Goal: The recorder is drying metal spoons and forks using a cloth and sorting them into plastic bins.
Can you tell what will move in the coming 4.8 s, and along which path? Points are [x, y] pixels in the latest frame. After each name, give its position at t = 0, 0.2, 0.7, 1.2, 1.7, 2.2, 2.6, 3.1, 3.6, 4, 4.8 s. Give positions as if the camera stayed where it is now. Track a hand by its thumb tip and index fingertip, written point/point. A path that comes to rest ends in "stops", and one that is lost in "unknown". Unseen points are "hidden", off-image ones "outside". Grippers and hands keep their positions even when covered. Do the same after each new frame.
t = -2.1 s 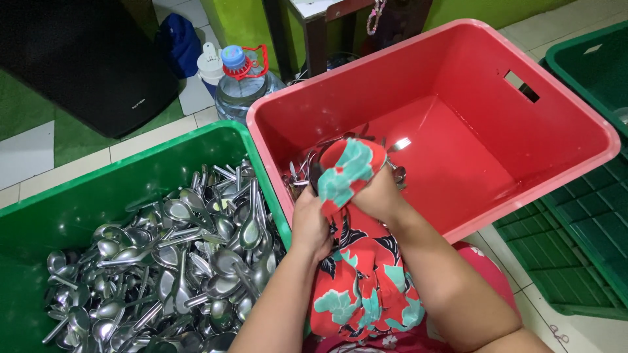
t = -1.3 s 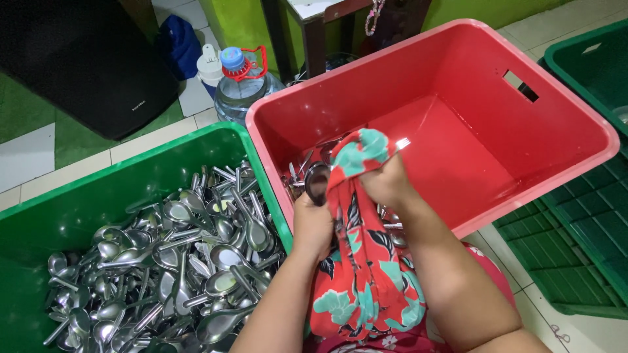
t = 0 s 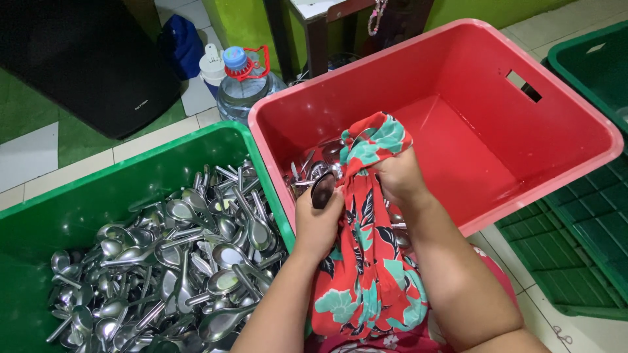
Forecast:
red floral cloth: [369, 240] [371, 243] [371, 247] [365, 252] [368, 248] [363, 249] [362, 253] [365, 244] stops
metal soup spoon: hidden hidden [353, 155] [340, 141] [377, 131] [360, 115] [262, 239] [228, 262] stops
metal soup spoon: hidden hidden hidden hidden hidden hidden hidden hidden hidden [351, 139] [351, 153]
metal soup spoon: [322, 190] [324, 192] [338, 198] [322, 193] [317, 184] [309, 181] [313, 179] [318, 176] [335, 186] stops
left hand: [340, 192]/[339, 193] [344, 189]/[341, 198] [344, 200]/[345, 208] [330, 193]/[332, 199] [354, 186]/[345, 185] [332, 177]/[328, 185] [328, 190]/[331, 189] [337, 187]/[331, 185] [347, 193]/[349, 185] [344, 191]/[349, 184] [345, 192]/[348, 190]
right hand: [345, 156]/[351, 128] [359, 139]/[358, 140] [378, 161]/[373, 169] [331, 169]/[332, 172] [358, 153]/[364, 152] [339, 172]/[337, 157] [332, 170]/[326, 168] [353, 154]/[351, 151] [359, 142]/[363, 138] [352, 151]/[352, 149] [355, 163]/[346, 138]

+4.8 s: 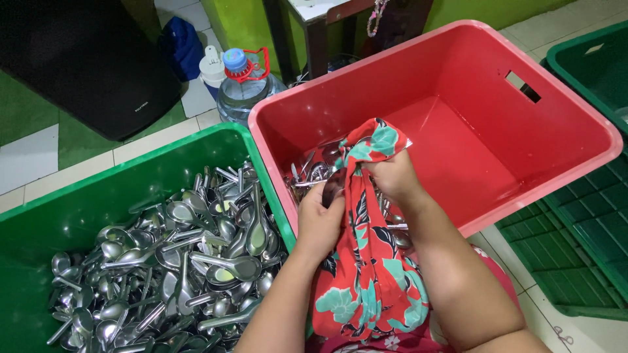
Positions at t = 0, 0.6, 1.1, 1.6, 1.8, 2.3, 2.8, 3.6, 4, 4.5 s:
red floral cloth: [369, 243] [369, 252] [365, 259] [367, 250] [368, 250] [364, 247] [363, 245] [371, 246] stops
metal soup spoon: [351, 153] [351, 163] [344, 149] [380, 130] [379, 130] [356, 109] [238, 275] stops
metal soup spoon: [333, 187] [337, 191] [328, 186] [318, 185] [317, 185] [316, 182] [316, 177] [333, 156] [343, 144] hidden
left hand: [344, 192]/[348, 190] [339, 197]/[338, 202] [328, 192]/[328, 196] [342, 183]/[333, 189] [343, 181]/[333, 187] [333, 183]/[332, 185] [318, 181]/[323, 191] [345, 200]/[349, 206] [345, 195]/[345, 197] [342, 198]/[346, 209]
right hand: [355, 164]/[346, 139] [378, 162]/[370, 159] [350, 168]/[338, 164] [355, 160]/[349, 152] [351, 165]/[347, 154] [341, 170]/[336, 163] [338, 168]/[331, 158] [366, 142]/[373, 156] [351, 155]/[357, 142] [349, 162]/[355, 142]

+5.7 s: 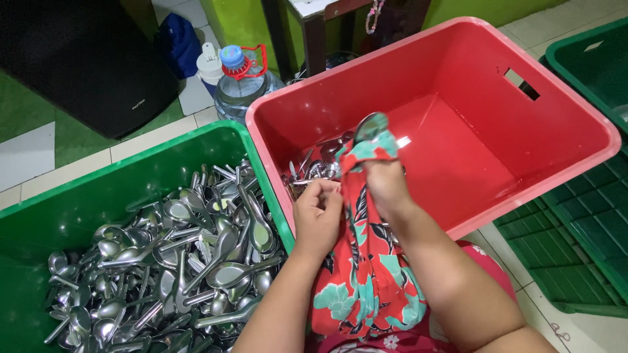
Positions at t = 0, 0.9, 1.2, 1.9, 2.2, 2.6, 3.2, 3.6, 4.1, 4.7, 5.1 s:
red floral cloth: [368, 250] [363, 253] [364, 247] [368, 219] [381, 217] [364, 253] [397, 262] [431, 348] [399, 336] [389, 295] [379, 288]
metal soup spoon: [369, 131] [364, 119] [350, 103] [249, 225] stops
left hand: [337, 191]/[341, 193] [330, 184]/[335, 197] [330, 185]/[336, 196] [324, 184]/[319, 176] [365, 210]/[362, 181] [317, 201]/[322, 173] [357, 277]/[305, 183] outside/[355, 272] [332, 299]/[304, 237] [311, 190]/[309, 181] [301, 176]/[306, 173]
right hand: [343, 160]/[345, 160] [331, 169]/[336, 161] [344, 151]/[340, 160] [386, 169]/[384, 146] [423, 136]/[407, 127] [420, 217]/[395, 190] [447, 217]/[414, 198] [563, 351]/[485, 291] [419, 319]/[391, 274] [366, 344]/[375, 302] [383, 311]/[379, 313]

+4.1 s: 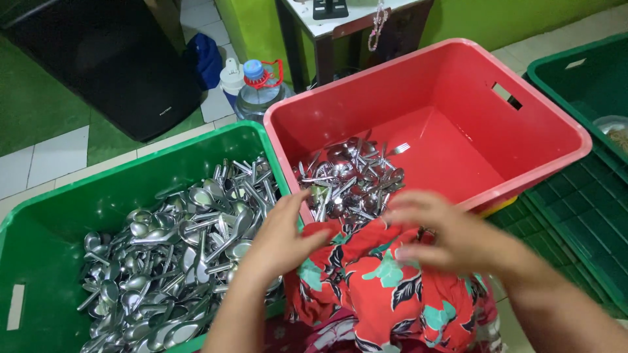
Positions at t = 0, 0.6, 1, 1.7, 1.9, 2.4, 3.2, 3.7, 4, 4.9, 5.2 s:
red floral cloth: [388, 284] [383, 266] [375, 260] stops
left hand: [331, 237]/[311, 193] [318, 166]/[316, 160] [310, 154]/[315, 152] [314, 141]/[313, 139] [315, 142]/[314, 140] [319, 143]/[317, 143] [317, 176]/[322, 161] [317, 173]/[324, 162] [316, 173]/[323, 163] [314, 170]/[315, 160] [313, 168]/[308, 156]
right hand: [401, 256]/[380, 222] [360, 298]/[370, 265] [374, 257]/[371, 261] [355, 176]/[348, 168] [349, 175]/[339, 167] [341, 186]/[342, 185] [360, 179]/[363, 177] [366, 240]/[369, 239] [351, 223]/[336, 210] [336, 229]/[333, 226] [341, 179]/[337, 179]

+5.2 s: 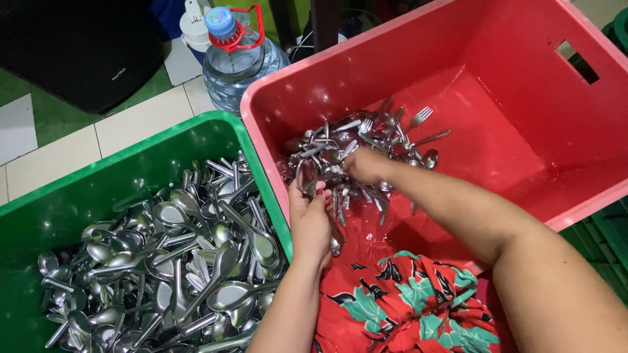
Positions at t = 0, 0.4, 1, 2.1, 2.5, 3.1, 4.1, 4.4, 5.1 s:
left hand: [320, 192]/[311, 174] [322, 191]/[321, 175] [315, 184]/[318, 175] [312, 184]/[313, 174] [323, 188]/[319, 172] [323, 185]/[319, 173] [345, 180]/[315, 174] [338, 190]/[320, 176] [321, 187]/[322, 178]
right hand: [352, 174]/[346, 173] [349, 174]/[322, 153] [342, 158]/[335, 162] [334, 157]/[336, 162] [345, 201]/[347, 203] [347, 222]/[342, 219] [347, 195]/[342, 196] [344, 204]/[339, 212] [354, 220]/[351, 214]

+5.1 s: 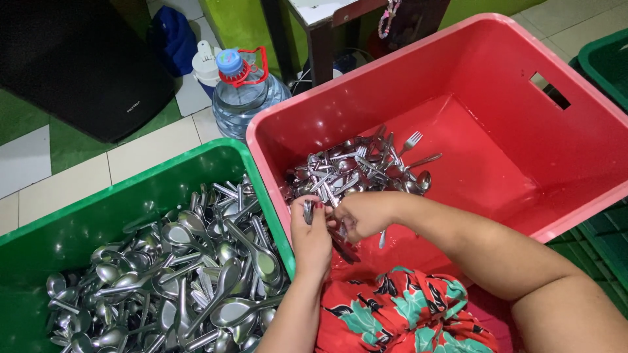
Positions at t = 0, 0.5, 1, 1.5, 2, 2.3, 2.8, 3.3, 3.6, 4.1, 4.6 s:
left hand: [320, 208]/[321, 199] [331, 200]/[327, 202] stops
right hand: [352, 239]/[350, 234] [374, 174]/[368, 171] [390, 174]/[386, 165] [371, 196]/[373, 197] [376, 187]/[378, 184] [347, 173]/[352, 167] [366, 126]/[366, 123] [395, 220]/[399, 213] [368, 190]/[362, 187] [381, 142]/[386, 131] [395, 178]/[389, 173]

